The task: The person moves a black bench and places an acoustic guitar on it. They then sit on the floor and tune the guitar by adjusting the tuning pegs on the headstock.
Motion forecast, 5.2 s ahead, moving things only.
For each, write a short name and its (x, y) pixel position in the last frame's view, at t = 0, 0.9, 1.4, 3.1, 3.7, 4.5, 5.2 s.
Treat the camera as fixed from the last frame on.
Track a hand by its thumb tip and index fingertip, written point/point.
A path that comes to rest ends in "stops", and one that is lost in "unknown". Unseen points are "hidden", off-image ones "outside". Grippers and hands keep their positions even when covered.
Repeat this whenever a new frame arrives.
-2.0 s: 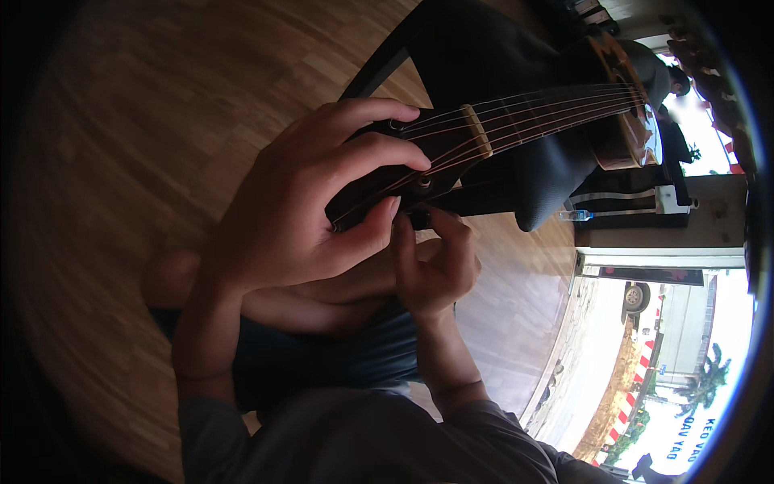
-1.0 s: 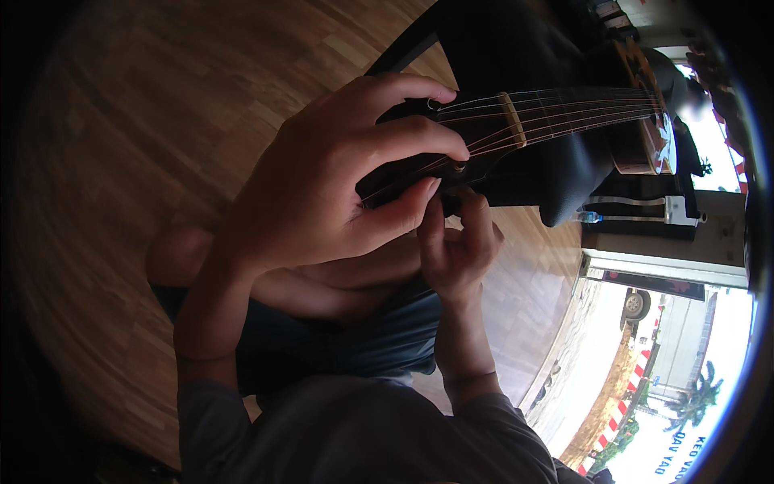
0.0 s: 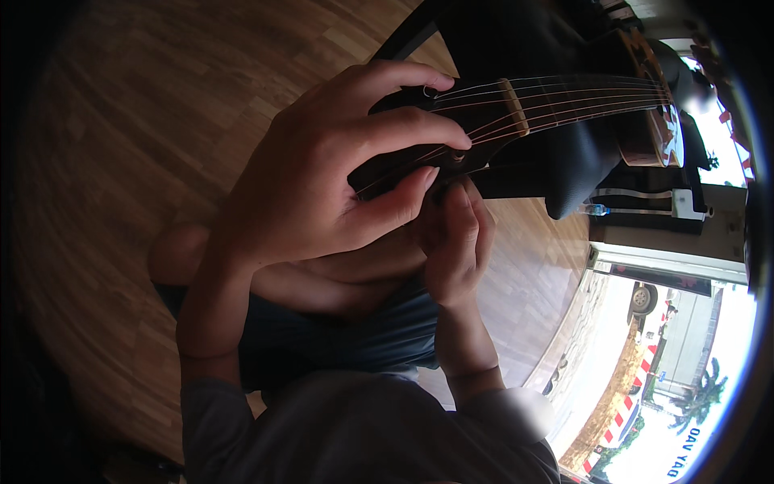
black guitar tuning peg: (443, 194) (451, 198) (442, 195) (438, 192) (424, 187) (426, 184) (426, 191)
left hand: (413, 165)/(454, 142) (412, 169)/(448, 132) (409, 170)/(447, 139) (411, 162)/(445, 134) (396, 160)/(431, 128) stops
right hand: (464, 185)/(423, 181) (416, 190)/(447, 186) (417, 199)/(453, 180) (421, 198)/(443, 194) (405, 213)/(425, 204) (413, 200)/(435, 193) (409, 201)/(438, 184)

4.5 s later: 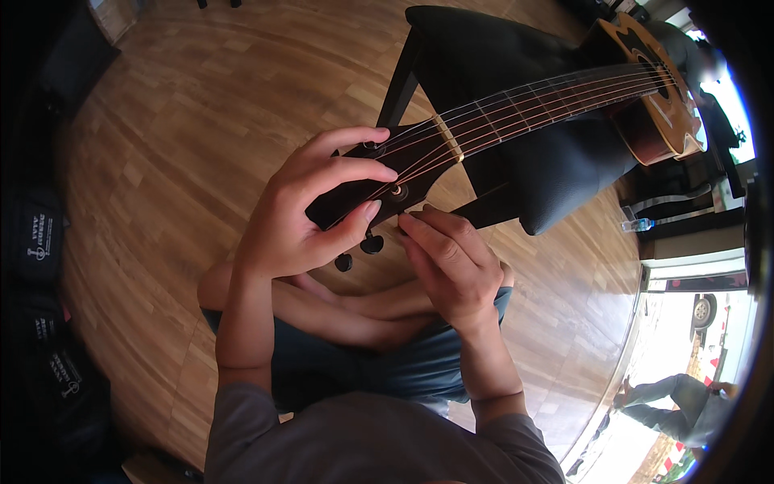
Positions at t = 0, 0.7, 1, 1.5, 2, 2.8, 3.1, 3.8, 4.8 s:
black guitar tuning peg: (405, 223) (408, 229) (404, 229) (420, 224) (433, 223) (419, 227) (417, 228) (414, 229) (405, 232)
right hand: (399, 237)/(411, 230) (397, 239)/(415, 222) (391, 239)/(413, 222) (409, 238)/(423, 225) (406, 243)/(422, 233) (411, 235)/(426, 218) (404, 233)/(422, 216) (401, 243)/(417, 226) (408, 239)/(410, 215)

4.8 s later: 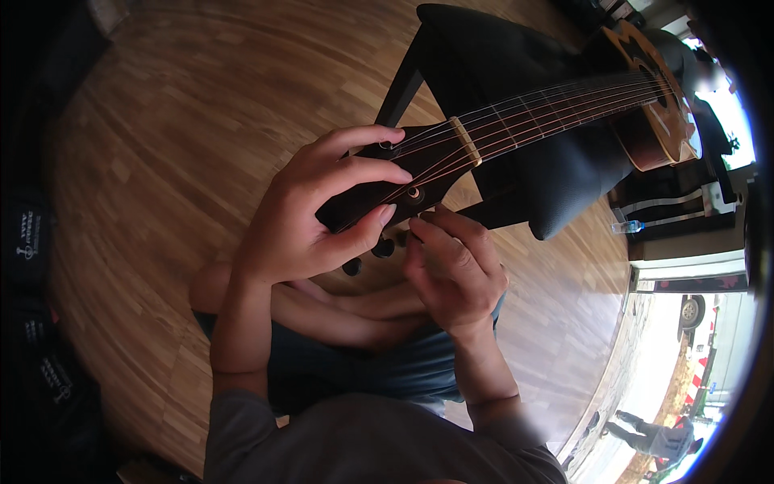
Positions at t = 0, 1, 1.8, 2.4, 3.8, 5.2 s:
right hand: (415, 240)/(421, 217) (407, 244)/(418, 236) (429, 236)/(440, 231) (405, 241)/(424, 221) (404, 252)/(425, 242) (408, 242)/(421, 246)

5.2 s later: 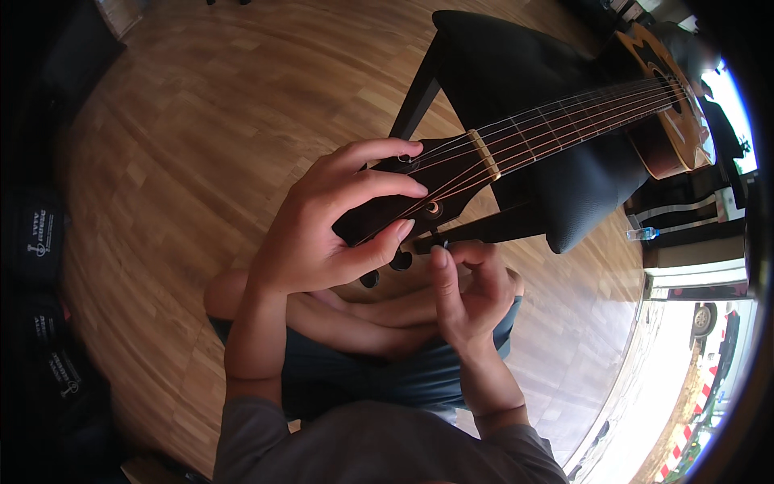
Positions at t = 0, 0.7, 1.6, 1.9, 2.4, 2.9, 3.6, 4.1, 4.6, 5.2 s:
black guitar tuning peg: (439, 243) (438, 239) (438, 240) (442, 243) (438, 245) (431, 241) (422, 238) (434, 241) stops
left hand: (403, 227)/(417, 194) (393, 222)/(413, 190) (396, 221)/(416, 189) (400, 222)/(420, 189) (396, 223)/(415, 191) (392, 222)/(409, 187) (388, 220)/(405, 185) (392, 221)/(409, 188) stops
right hand: (424, 254)/(437, 258) (429, 245)/(450, 234) (437, 239)/(442, 241) (428, 248)/(457, 231) (423, 254)/(458, 230) (413, 253)/(434, 244) (415, 249)/(434, 241) (421, 248)/(442, 235) (426, 244)/(442, 239) (490, 209)/(476, 178)

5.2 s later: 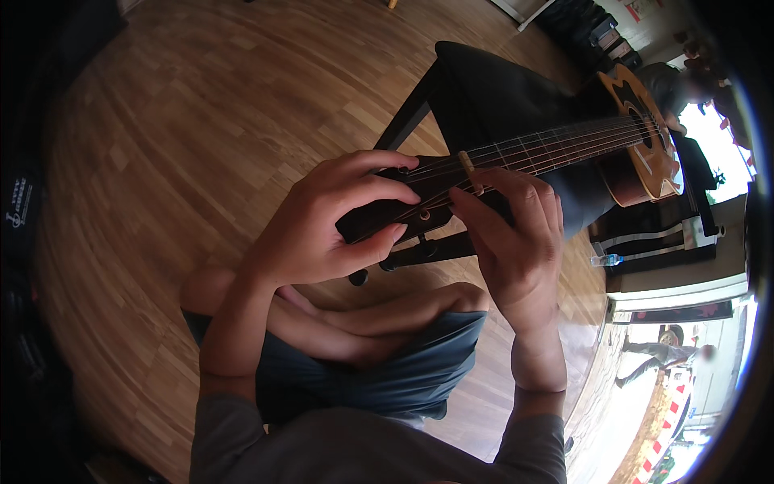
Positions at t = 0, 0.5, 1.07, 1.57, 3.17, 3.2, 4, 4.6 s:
left hand: (390, 228)/(408, 200) (392, 227)/(412, 200) (396, 226)/(415, 198) (393, 228)/(413, 200) (429, 198)/(430, 184) (429, 198)/(430, 183) (423, 212)/(423, 198) (433, 190)/(421, 179)
right hand: (473, 222)/(466, 194) (470, 218)/(460, 192) (425, 256)/(440, 248) (421, 254)/(442, 246) (355, 268)/(356, 269) stops

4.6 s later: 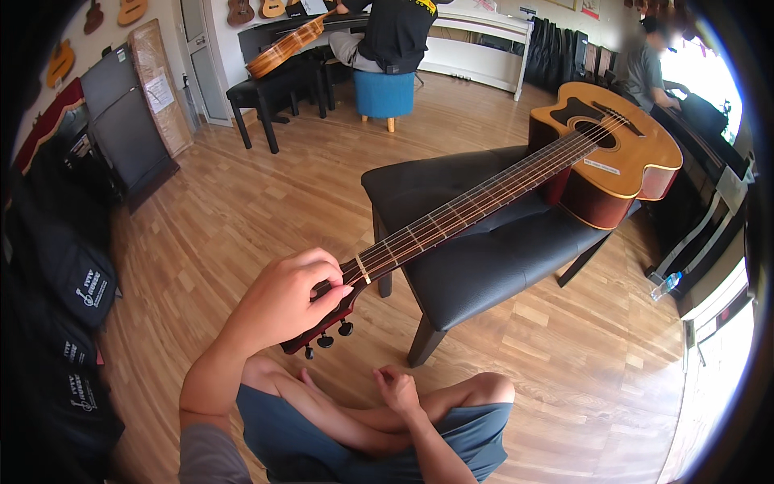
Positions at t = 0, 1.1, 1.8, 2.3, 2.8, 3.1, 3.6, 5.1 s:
left hand: (342, 289)/(334, 284) (331, 275)/(335, 260) (319, 280)/(328, 272) (319, 289)/(332, 279) (317, 288)/(333, 278) (313, 288)/(330, 279) stops
right hand: (375, 371)/(380, 372) (375, 362)/(379, 354) (355, 334)/(367, 331) (353, 337)/(366, 334) (358, 338)/(368, 337) (360, 334)/(361, 340) (361, 332)/(359, 341) (354, 337)/(362, 342)

